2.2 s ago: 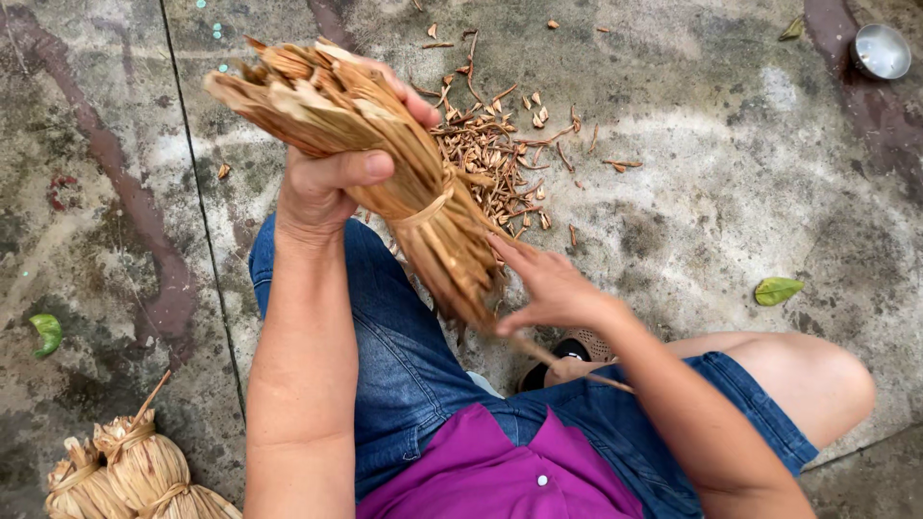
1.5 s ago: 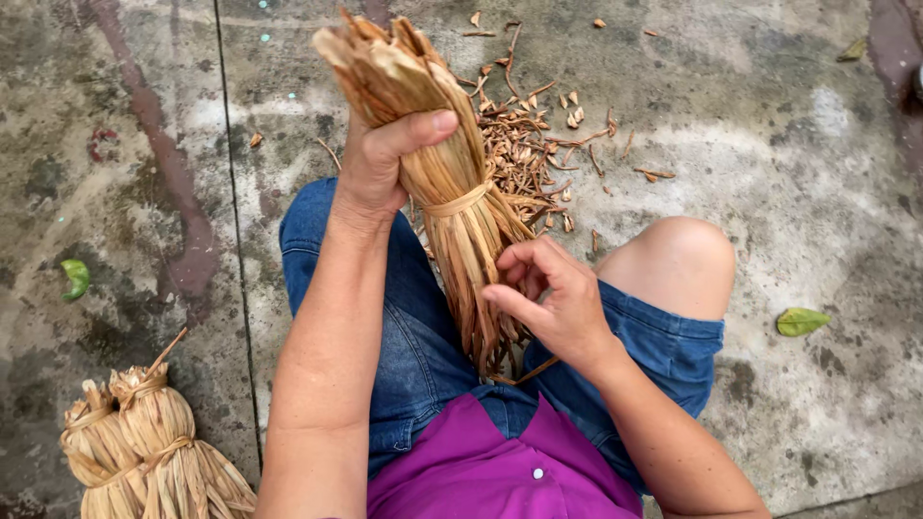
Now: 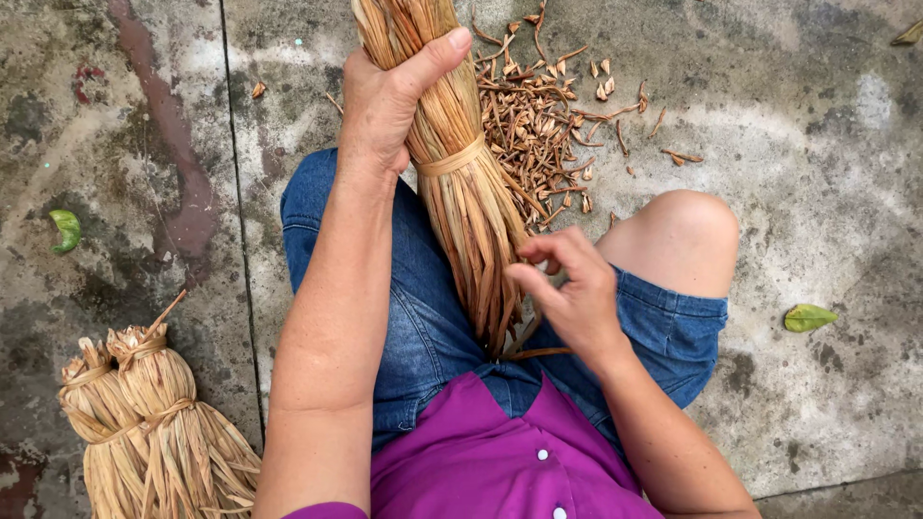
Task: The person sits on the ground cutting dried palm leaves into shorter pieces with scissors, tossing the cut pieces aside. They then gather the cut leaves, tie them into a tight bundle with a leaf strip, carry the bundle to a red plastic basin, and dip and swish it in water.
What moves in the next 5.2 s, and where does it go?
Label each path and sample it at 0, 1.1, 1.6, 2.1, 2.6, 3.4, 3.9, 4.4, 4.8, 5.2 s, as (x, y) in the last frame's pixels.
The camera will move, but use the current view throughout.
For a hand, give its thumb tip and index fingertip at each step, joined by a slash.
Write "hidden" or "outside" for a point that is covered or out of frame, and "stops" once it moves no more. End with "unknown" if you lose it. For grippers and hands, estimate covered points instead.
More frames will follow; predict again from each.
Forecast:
tied bundle of dried palm leaves: (450, 161) (443, 156) (448, 161) (428, 144) (576, 311) (601, 342) (615, 335) (632, 326) (625, 335) (634, 338)
dried leaf strip: hidden hidden hidden (483, 306) (865, 419) (538, 306) (577, 381) (624, 405) (611, 417) (580, 372)
left hand: (457, 46)/(444, 27) (445, 27)/(435, 20) (455, 39)/(440, 24) (421, 18)/(400, 5) (608, 351)/(612, 270) (556, 341)/(563, 299) (573, 409)/(601, 417) (594, 419)/(649, 429) (595, 410)/(595, 394) (538, 353)/(556, 359)
right hand: (516, 269)/(529, 254) (503, 238)/(497, 232) (489, 260)/(496, 254) (526, 384)/(533, 380) outside (724, 302)/(714, 278) (647, 437)/(635, 422) (585, 416)/(649, 405) (629, 417)/(648, 410) (664, 461)/(678, 453)

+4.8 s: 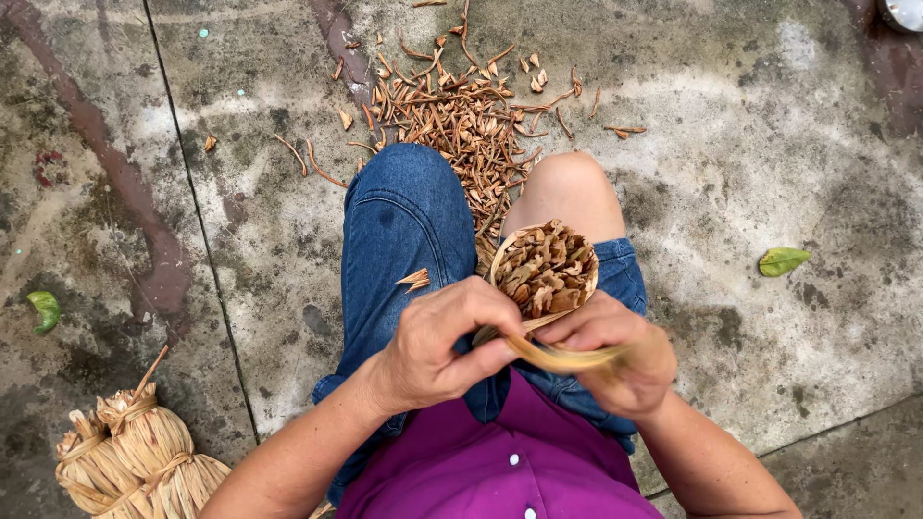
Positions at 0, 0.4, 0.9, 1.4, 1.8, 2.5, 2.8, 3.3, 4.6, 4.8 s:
tied bundle of dried palm leaves: (539, 274) (544, 272) (540, 292) (549, 281) (553, 283) (570, 268) (578, 269) (593, 275) (610, 289) (613, 293)
dried leaf strip: (541, 350) (502, 313) (523, 327) (549, 281) (574, 285) (630, 218) (635, 217) (633, 224) (661, 249) (663, 270)
left hand: (517, 343)/(514, 329) (460, 304)/(481, 307) (445, 295)/(464, 318) (478, 196)/(498, 208) (593, 192)/(600, 201) (657, 227)/(629, 239) (640, 221)/(631, 230) (632, 243)/(632, 233) (664, 249)/(662, 222) (665, 262)/(657, 239)
right hand: (567, 353)/(579, 341) (590, 377)/(602, 368) (685, 330)/(690, 325) (708, 317)/(691, 307) (677, 220)/(685, 210) (652, 215)/(654, 209) (653, 246)/(661, 238) (683, 255)/(677, 220) (659, 266)/(651, 267) (667, 287)/(670, 284)

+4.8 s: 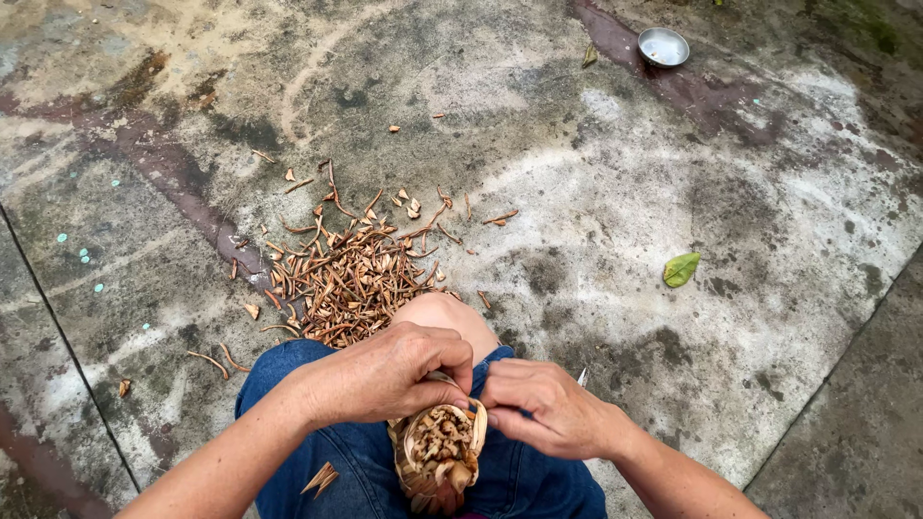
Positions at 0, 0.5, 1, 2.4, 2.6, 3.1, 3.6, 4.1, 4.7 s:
tied bundle of dried palm leaves: (437, 454) (437, 451) (431, 471) (442, 429) (439, 425) (435, 424) (310, 326) (308, 254) (337, 198)
dried leaf strip: (475, 411) (472, 420) (461, 441) (431, 425) (431, 420) (426, 425) (263, 278) (244, 150) (289, 61)
metal scissors: (581, 379) (581, 379) (581, 379) (581, 379) (581, 379) (577, 423) (604, 235) (332, 262) (354, 178)
left hand: (463, 411)/(451, 392) (442, 402)/(425, 385) (433, 434)/(391, 421) (455, 479)/(412, 388) (458, 472)/(420, 389) (451, 456)/(405, 387) (349, 349)/(283, 279) (322, 243)/(274, 200) (378, 281)/(364, 241)
right hand: (490, 420)/(497, 412) (500, 427)/(503, 422) (505, 454)/(497, 442) (569, 418)/(584, 410) (575, 415)/(591, 405) (566, 388)/(573, 387) (546, 239)/(565, 195) (329, 287)/(346, 216) (367, 223)/(374, 177)

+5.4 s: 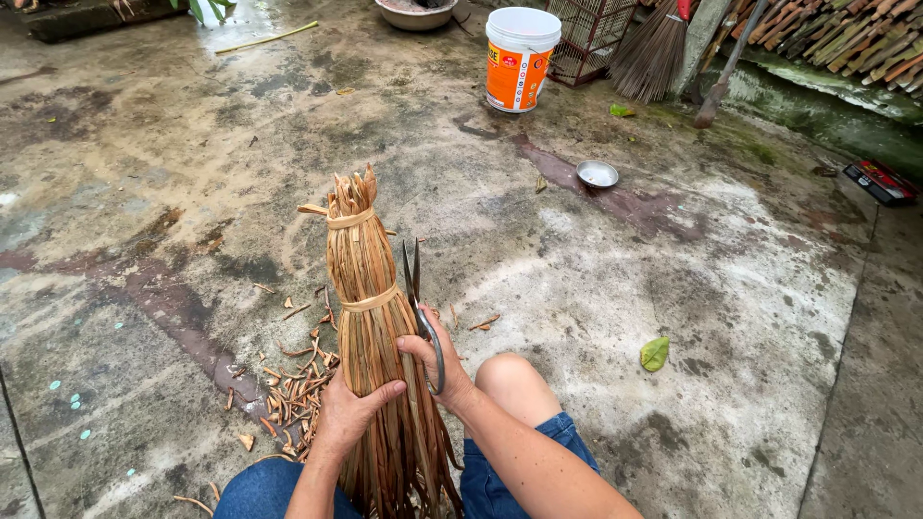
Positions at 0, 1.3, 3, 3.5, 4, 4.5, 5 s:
tied bundle of dried palm leaves: (375, 320) (376, 324) outside outside outside outside outside
tied bundle of dried palm leaves with a long tail: hidden hidden outside outside outside outside (119, 481)
dried leaf strip: (350, 219) (348, 218) outside outside outside outside hidden
metal scissors: (420, 310) (423, 313) hidden hidden hidden hidden (588, 244)
left hand: (400, 385)/(372, 359) (401, 383)/(380, 354) outside outside outside outside outside
right hand: (402, 340)/(399, 309) (403, 338)/(400, 309) (420, 263)/(415, 271) (434, 265)/(430, 272) (457, 265)/(452, 269) (522, 240)/(515, 241) (580, 231)/(575, 232)

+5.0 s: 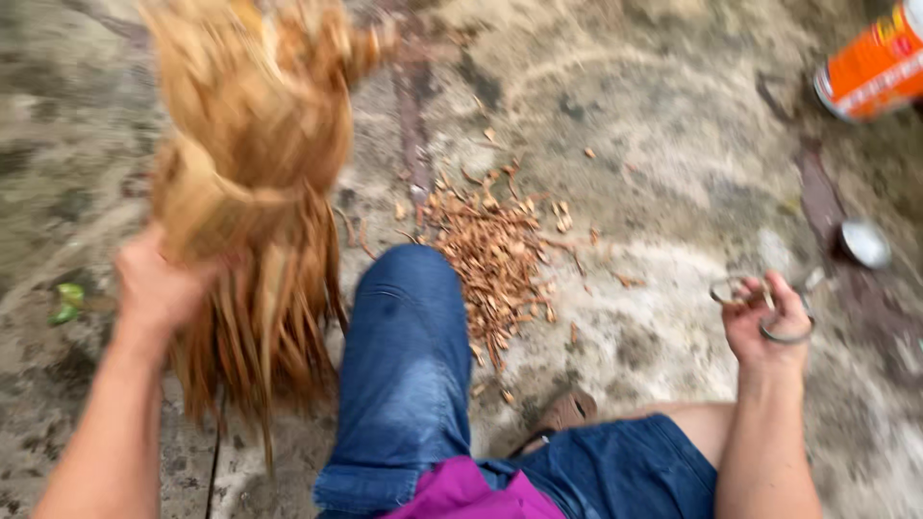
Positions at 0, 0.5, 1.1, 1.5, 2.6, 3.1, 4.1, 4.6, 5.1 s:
tied bundle of dried palm leaves: (231, 202) (431, 137) (541, 81) (623, 56) outside hidden hidden outside outside
tied bundle of dried palm leaves with a long tail: (310, 173) (508, 135) outside outside hidden hidden hidden hidden hidden
tied bundle of dried palm leaves: (202, 101) (504, 40) outside outside hidden hidden hidden hidden hidden
metal scissors: (772, 300) (811, 288) (697, 221) (687, 248) hidden hidden hidden hidden hidden
left hand: (237, 255)/(213, 224) (419, 89)/(409, 52) (579, 87)/(570, 58) (661, 127)/(658, 102) unknown
right hand: (779, 281)/(772, 278) (803, 284)/(798, 272) (684, 212)/(673, 213) (673, 235)/(668, 237) outside unknown

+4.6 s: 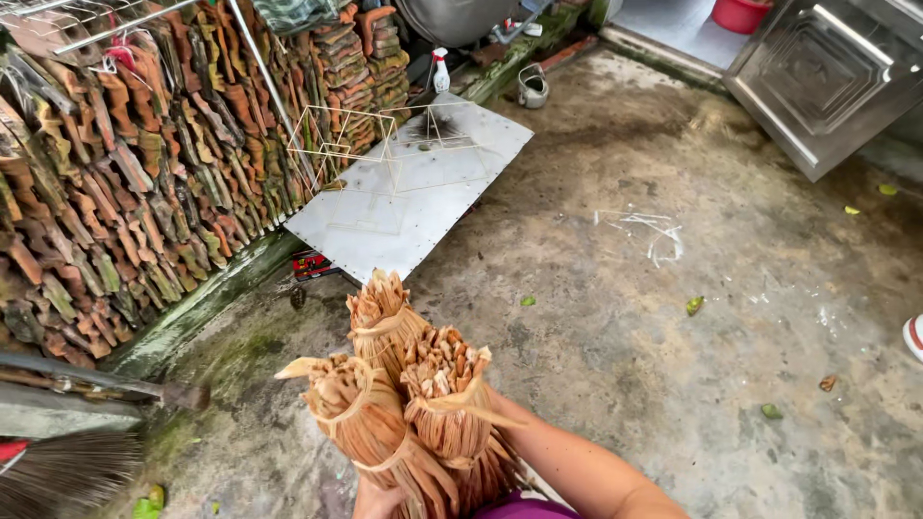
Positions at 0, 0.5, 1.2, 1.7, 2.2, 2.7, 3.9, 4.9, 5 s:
tied bundle of dried palm leaves: (378, 447) (291, 347) (104, 186) outside outside outside outside hidden hidden
tied bundle of dried palm leaves with a long tail: (459, 425) (365, 334) (179, 151) outside outside outside outside hidden hidden
tied bundle of dried palm leaves: (387, 329) (312, 243) (94, 100) hidden hidden hidden hidden hidden hidden
dried leaf strip: (343, 408) (274, 298) (42, 127) hidden hidden hidden hidden hidden hidden
metal scissors: hidden hidden (333, 151) (330, 153) (304, 154) (289, 158) (299, 171) (303, 214) (315, 218)
left hand: (412, 483)/(393, 433) (281, 369)/(282, 333) (130, 210)/(120, 201) outside outside outside outside (66, 102)/(37, 82) (141, 146)/(145, 131)
right hand: (439, 365)/(422, 358) (353, 301)/(348, 293) (320, 155)/(327, 146) (316, 154)/(325, 148) (290, 155)/(300, 151) (276, 159)/(287, 156) (285, 169)/(297, 169) (291, 208)/(305, 208) (302, 212)/(317, 211)

